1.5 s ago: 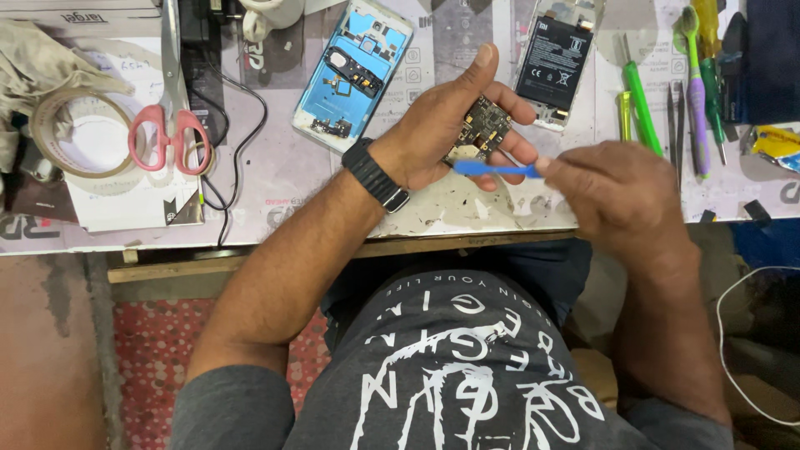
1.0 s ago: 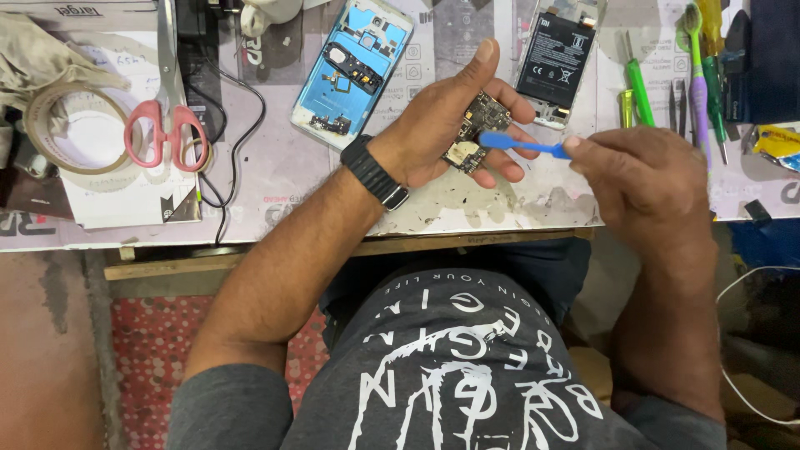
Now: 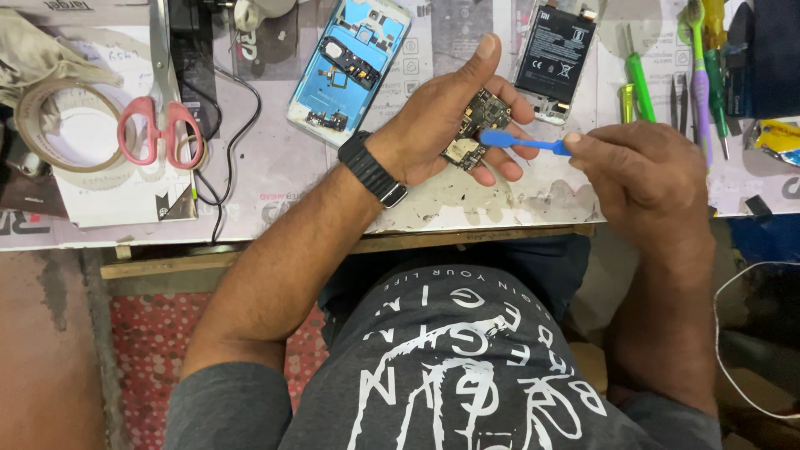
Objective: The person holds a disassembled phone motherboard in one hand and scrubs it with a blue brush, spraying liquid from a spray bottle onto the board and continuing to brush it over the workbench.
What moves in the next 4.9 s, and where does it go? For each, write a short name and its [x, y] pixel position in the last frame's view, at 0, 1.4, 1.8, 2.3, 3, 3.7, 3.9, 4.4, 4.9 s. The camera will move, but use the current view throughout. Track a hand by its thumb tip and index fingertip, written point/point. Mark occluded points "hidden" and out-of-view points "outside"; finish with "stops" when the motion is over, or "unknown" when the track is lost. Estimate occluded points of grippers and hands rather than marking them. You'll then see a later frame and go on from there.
blue brush: [565, 148] [559, 139] [560, 135] [559, 135] [547, 136] [550, 133] [540, 145] [549, 129] [556, 131]
left hand: [485, 28]/[524, 117] [488, 25]/[528, 123] [487, 28]/[531, 124] [483, 27]/[530, 122] [485, 32]/[528, 125] [472, 30]/[524, 121] [466, 25]/[523, 124] stops
right hand: [573, 162]/[571, 148] [563, 153]/[566, 137] [566, 146]/[572, 130] [566, 144]/[570, 125] [561, 150]/[565, 128] [558, 150]/[554, 128] [557, 152]/[555, 132] [560, 137]/[561, 126] [562, 142]/[566, 128]

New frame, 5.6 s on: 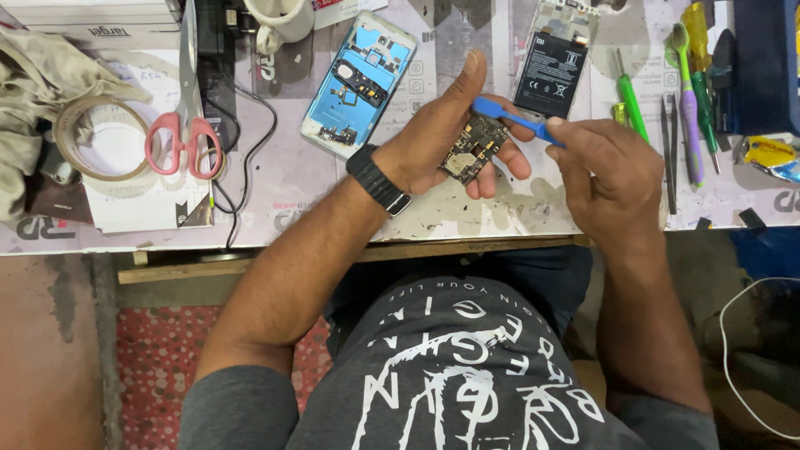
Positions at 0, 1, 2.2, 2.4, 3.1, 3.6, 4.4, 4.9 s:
blue brush: [549, 132] [570, 156] [550, 169] [567, 157] [556, 150] [527, 168] [538, 161] [544, 155]
right hand: [555, 149]/[561, 129] [572, 165]/[577, 150] [563, 178]/[560, 161] [566, 171]/[567, 158] [553, 164]/[550, 153] [549, 168]/[540, 159] [554, 162]/[549, 152] [548, 169]/[546, 157]

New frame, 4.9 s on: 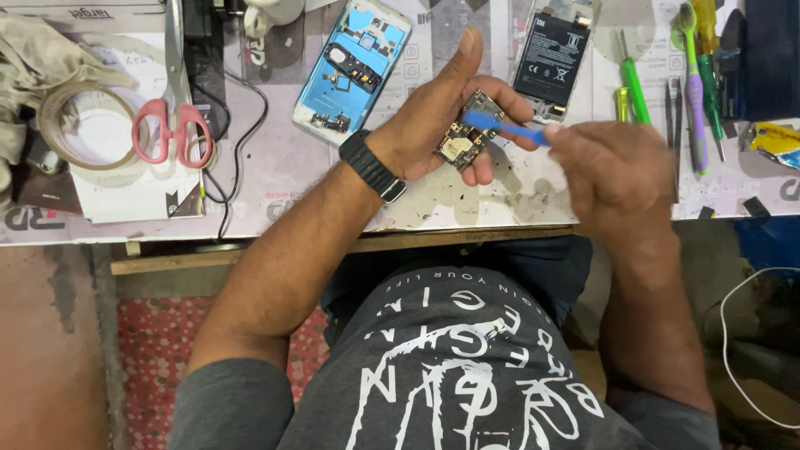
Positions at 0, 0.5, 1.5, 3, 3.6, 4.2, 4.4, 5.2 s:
phone motherboard: [470, 130] [470, 130] [471, 130] [470, 131] [470, 131] [470, 130] [469, 130] [474, 151]
blue brush: [545, 138] [553, 129] [564, 128] [573, 125] [576, 123] [580, 122] [577, 123] [590, 128]
left hand: [464, 23]/[521, 117] [463, 25]/[526, 113] [464, 24]/[529, 114] [467, 30]/[522, 116] [467, 28]/[522, 115] [464, 24]/[521, 115] [463, 25]/[522, 115] [484, 50]/[531, 148]
right hand: [549, 152]/[547, 139] [568, 139]/[563, 126] [572, 137]/[572, 123] [585, 137]/[587, 121] [583, 135]/[588, 119] [587, 137]/[593, 119] [584, 136]/[590, 122] [595, 138]/[606, 123]

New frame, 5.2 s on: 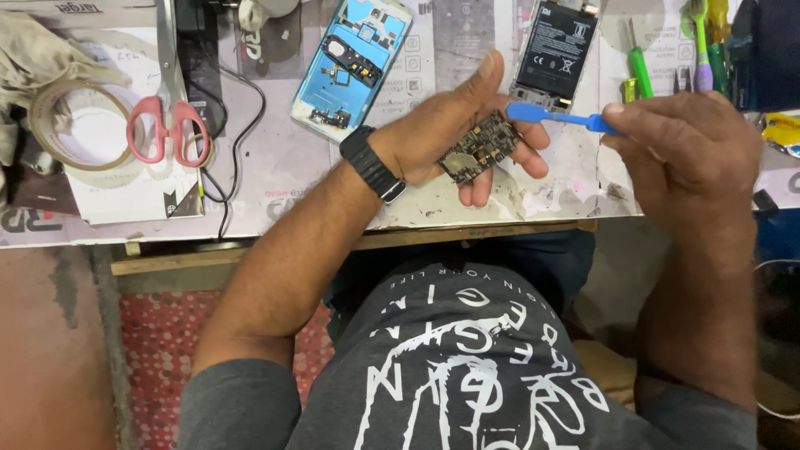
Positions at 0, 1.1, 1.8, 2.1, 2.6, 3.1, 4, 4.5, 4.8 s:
blue brush: [598, 122] [568, 136] [562, 134] [562, 135] [572, 120] [587, 114] [590, 116] [583, 112] [537, 119]
left hand: [490, 44]/[536, 143] [503, 54]/[537, 150] [489, 65]/[527, 153] [490, 61]/[528, 150] [498, 49]/[533, 145] [491, 50]/[536, 145] [480, 23]/[542, 141] [488, 33]/[538, 147] [483, 29]/[534, 141]
right hand: [603, 133]/[614, 118] [608, 132]/[596, 129] [592, 125]/[571, 126] [589, 115]/[576, 118] [615, 115]/[603, 114] [609, 117]/[600, 111] [618, 123]/[609, 117] [599, 114]/[590, 112] [561, 114]/[545, 115]

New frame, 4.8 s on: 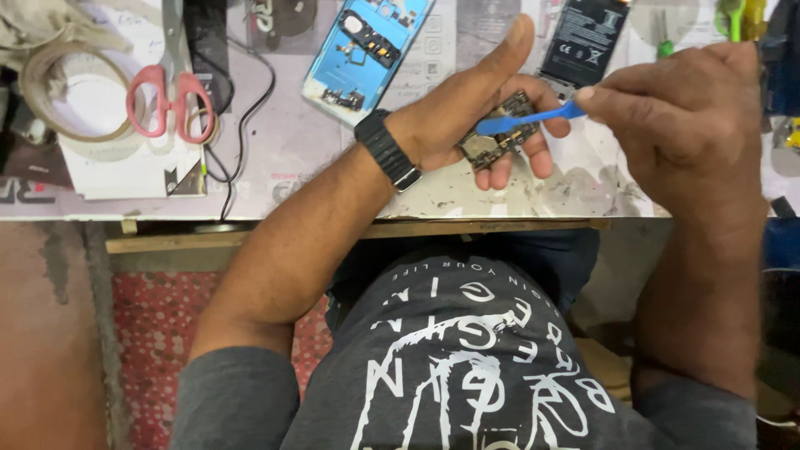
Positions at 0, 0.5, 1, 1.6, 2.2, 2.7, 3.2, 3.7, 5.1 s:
phone motherboard: [499, 130] [497, 129] [499, 135] [490, 106] [473, 97] [478, 101] [482, 97] stops
blue brush: [574, 110] [564, 128] [592, 128] [673, 108] [689, 84] stops
clear spray bottle: hidden hidden hidden hidden outside [651, 263] [635, 194] [571, 180] [588, 171]
left hand: [517, 11]/[556, 136] [508, 8]/[550, 133] [518, 17]/[553, 142] outside/[536, 89] outside/[522, 74] outside/[528, 78] outside/[536, 70] outside/[541, 71] outside/[539, 78]
right hand: [587, 108]/[572, 109] [587, 124]/[562, 131] [604, 138]/[589, 137] [632, 145]/[669, 117] outside [775, 245]/[723, 87] [620, 197]/[724, 50] [529, 183]/[565, 83] [543, 167]/[617, 69]

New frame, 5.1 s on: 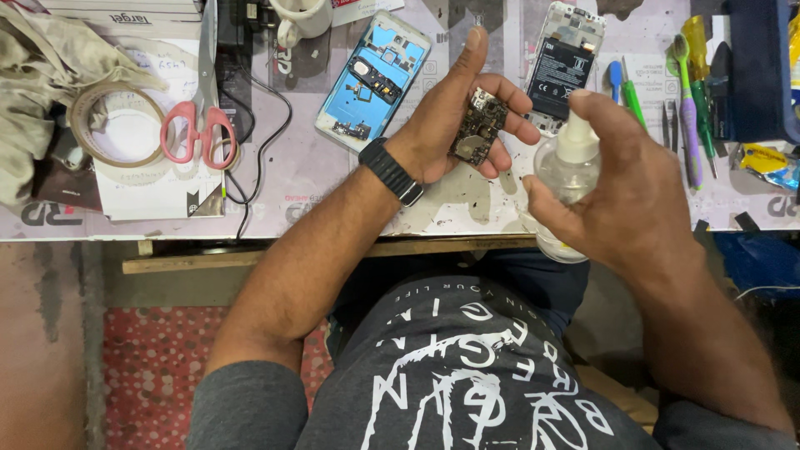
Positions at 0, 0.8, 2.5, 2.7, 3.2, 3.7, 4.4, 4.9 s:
blue brush: [616, 95] [616, 95] [616, 95] [616, 95] [605, 120] [546, 144] [611, 135] [587, 184]
clear spray bottle: [569, 185] [581, 186] outside hidden hidden hidden hidden hidden
left hand: [469, 25]/[523, 111] [462, 19]/[523, 102] [463, 25]/[529, 112] [458, 27]/[527, 112] [465, 28]/[538, 111] [479, 36]/[533, 133] [467, 28]/[529, 115] [460, 27]/[518, 112]
right hand: [530, 183]/[583, 98] [541, 183]/[604, 104] [680, 24]/[710, 12] [597, 149]/[625, 139] [604, 146]/[617, 133] [560, 172]/[563, 149] [607, 160]/[620, 148] [583, 204]/[591, 194]

